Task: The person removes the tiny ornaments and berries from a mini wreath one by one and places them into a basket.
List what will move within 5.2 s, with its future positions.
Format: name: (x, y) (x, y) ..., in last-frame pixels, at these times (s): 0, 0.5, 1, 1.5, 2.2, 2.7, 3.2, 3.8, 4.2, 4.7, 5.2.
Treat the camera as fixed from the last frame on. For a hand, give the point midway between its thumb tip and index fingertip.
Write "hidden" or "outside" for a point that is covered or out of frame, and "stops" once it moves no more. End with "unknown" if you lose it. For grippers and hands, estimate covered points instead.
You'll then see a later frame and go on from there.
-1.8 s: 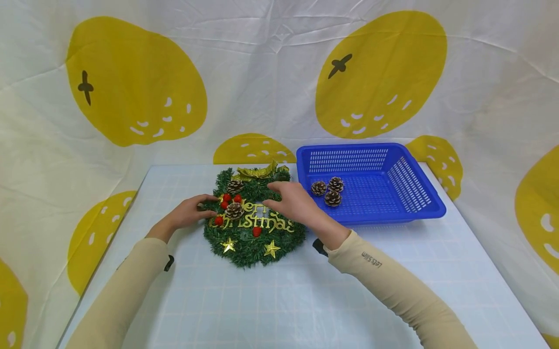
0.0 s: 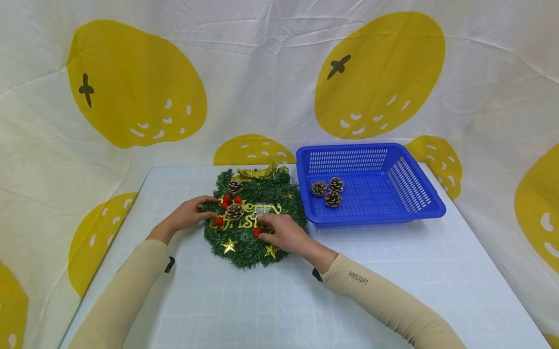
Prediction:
small red berry: (257, 232) (257, 232) (256, 231) (256, 231) (257, 233) (256, 231) (261, 209) (266, 184) (279, 165) (298, 151) (312, 149)
right hand: (255, 231) (255, 232) (251, 233) (250, 232) (251, 238) (250, 233) (254, 210) (261, 185) (276, 162) (297, 148) (312, 145)

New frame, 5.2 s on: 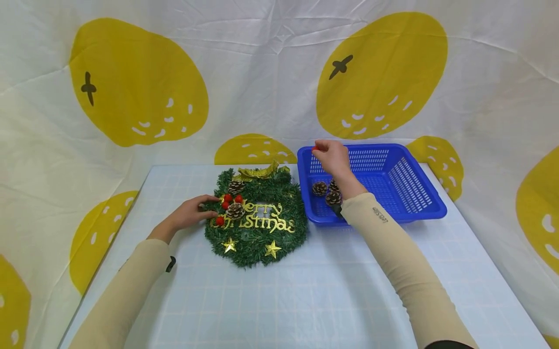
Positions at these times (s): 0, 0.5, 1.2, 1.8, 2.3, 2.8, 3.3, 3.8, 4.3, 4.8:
small red berry: (314, 149) (316, 155) (330, 176) stops
right hand: (314, 145) (316, 155) (315, 169) (307, 153) (274, 158) (250, 181) (238, 198) (235, 205) stops

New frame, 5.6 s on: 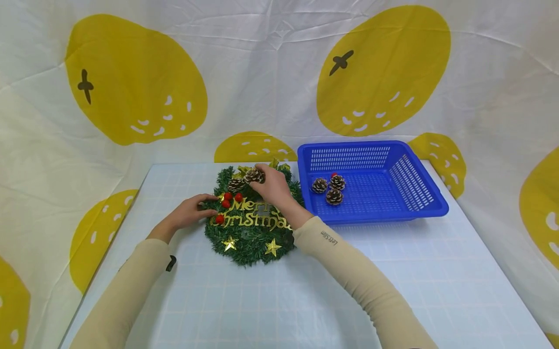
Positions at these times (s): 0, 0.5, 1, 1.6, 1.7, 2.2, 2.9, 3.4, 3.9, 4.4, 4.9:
white-tipped pine cone: (255, 176) (265, 157) (283, 142) (303, 140) (306, 140) (320, 142) (327, 153) (325, 162) (324, 175) stops
right hand: (250, 174) (261, 155) (279, 140) (299, 137) (302, 137) (317, 140) (325, 151) (324, 163) (322, 166) (308, 145) (280, 146)

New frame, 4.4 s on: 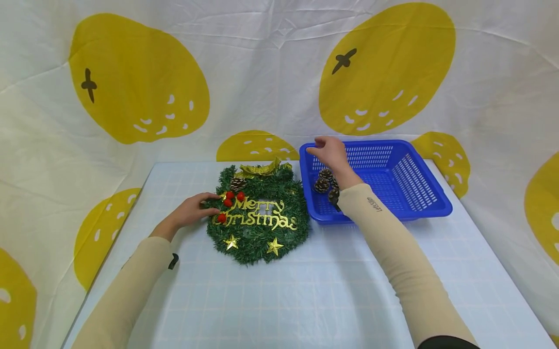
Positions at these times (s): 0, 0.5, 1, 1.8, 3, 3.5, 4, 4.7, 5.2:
white-tipped pine cone: (237, 183) (237, 183) (237, 183) (237, 183) (237, 182) (237, 182) (238, 180) (247, 166) (256, 153)
right hand: (310, 144) (283, 145) (264, 151) (243, 174) (235, 179) (233, 181) (234, 180) (242, 165) (249, 152)

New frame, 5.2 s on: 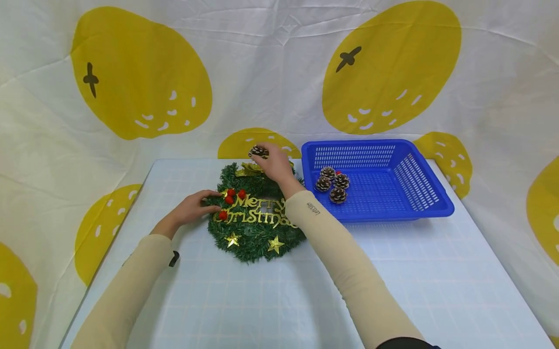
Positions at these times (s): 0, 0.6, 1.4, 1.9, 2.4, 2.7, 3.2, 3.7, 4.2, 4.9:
white-tipped pine cone: (259, 151) (278, 136) (303, 128) (320, 136) (330, 143) (335, 149) (335, 153) (336, 165) stops
right hand: (252, 150) (271, 133) (295, 127) (314, 134) (323, 143) (328, 150) (332, 154) (329, 146) (318, 133) (275, 135)

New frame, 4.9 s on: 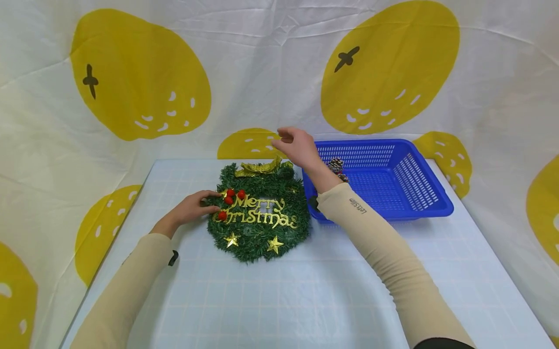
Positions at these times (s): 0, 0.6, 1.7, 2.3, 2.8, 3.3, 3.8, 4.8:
small red berry: (241, 194) (241, 194) (241, 194) (241, 194) (242, 191) (244, 182) (249, 160) (286, 129)
right hand: (274, 135) (241, 162) (239, 193) (237, 194) (237, 192) (240, 183) (246, 160) (283, 128)

